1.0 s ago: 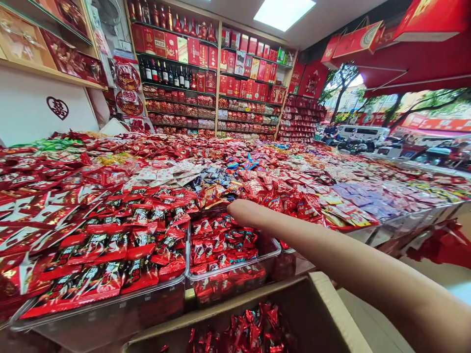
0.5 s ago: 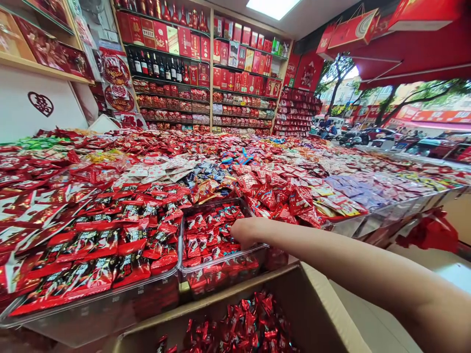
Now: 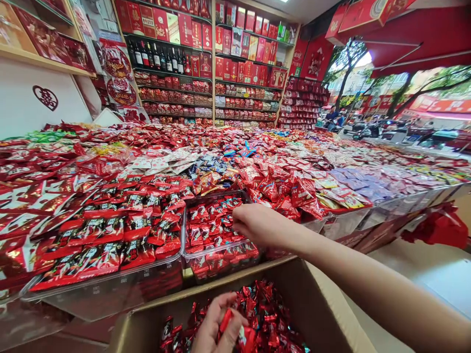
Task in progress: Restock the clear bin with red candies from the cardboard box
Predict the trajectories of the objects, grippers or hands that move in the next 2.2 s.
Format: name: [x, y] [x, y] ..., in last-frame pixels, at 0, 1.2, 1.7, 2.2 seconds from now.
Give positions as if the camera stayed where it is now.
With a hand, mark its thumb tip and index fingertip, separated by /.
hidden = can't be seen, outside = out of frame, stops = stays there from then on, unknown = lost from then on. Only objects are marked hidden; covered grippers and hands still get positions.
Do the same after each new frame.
red wrapped candy: [230, 322] [244, 281] hidden hidden
right hand: [240, 226]/[239, 229] [260, 289]/[252, 290] [209, 204]/[209, 206] [214, 215]/[214, 214]

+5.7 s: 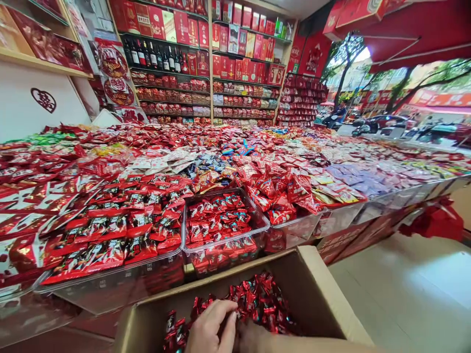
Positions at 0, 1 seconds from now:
right hand: outside [246, 318]/[247, 303]

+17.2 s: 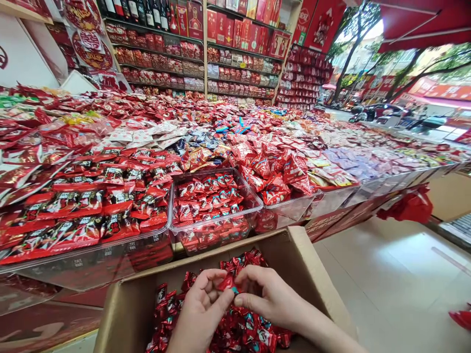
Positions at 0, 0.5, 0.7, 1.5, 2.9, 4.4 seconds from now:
red wrapped candy: [228, 284] [224, 286] [230, 260] hidden hidden hidden
left hand: [233, 289]/[227, 276] [227, 291]/[220, 273] [216, 282]/[215, 270] [239, 304]/[243, 287] [234, 305]/[243, 293] [234, 295]/[227, 265]
right hand: [237, 302]/[236, 290] [230, 305]/[224, 292] [239, 264]/[239, 251] [235, 300]/[225, 302] [238, 209]/[241, 212] [238, 316]/[229, 278]

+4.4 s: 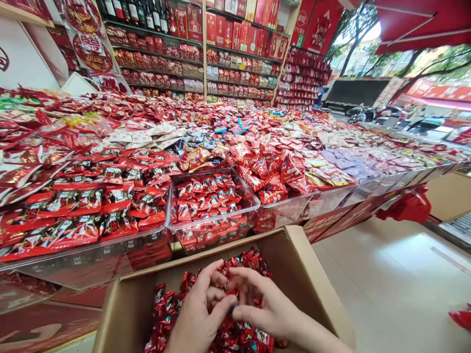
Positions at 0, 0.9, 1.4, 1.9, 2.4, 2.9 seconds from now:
left hand: [232, 294]/[225, 264] [213, 277]/[208, 262] [217, 281]/[216, 268] [223, 285]/[223, 273] [209, 271]/[207, 260] [213, 278]/[214, 265]
right hand: [235, 315]/[227, 277] [228, 212]/[223, 213] [236, 224]/[232, 219] [241, 226]/[242, 217] [256, 267]/[251, 272] [231, 278]/[228, 276]

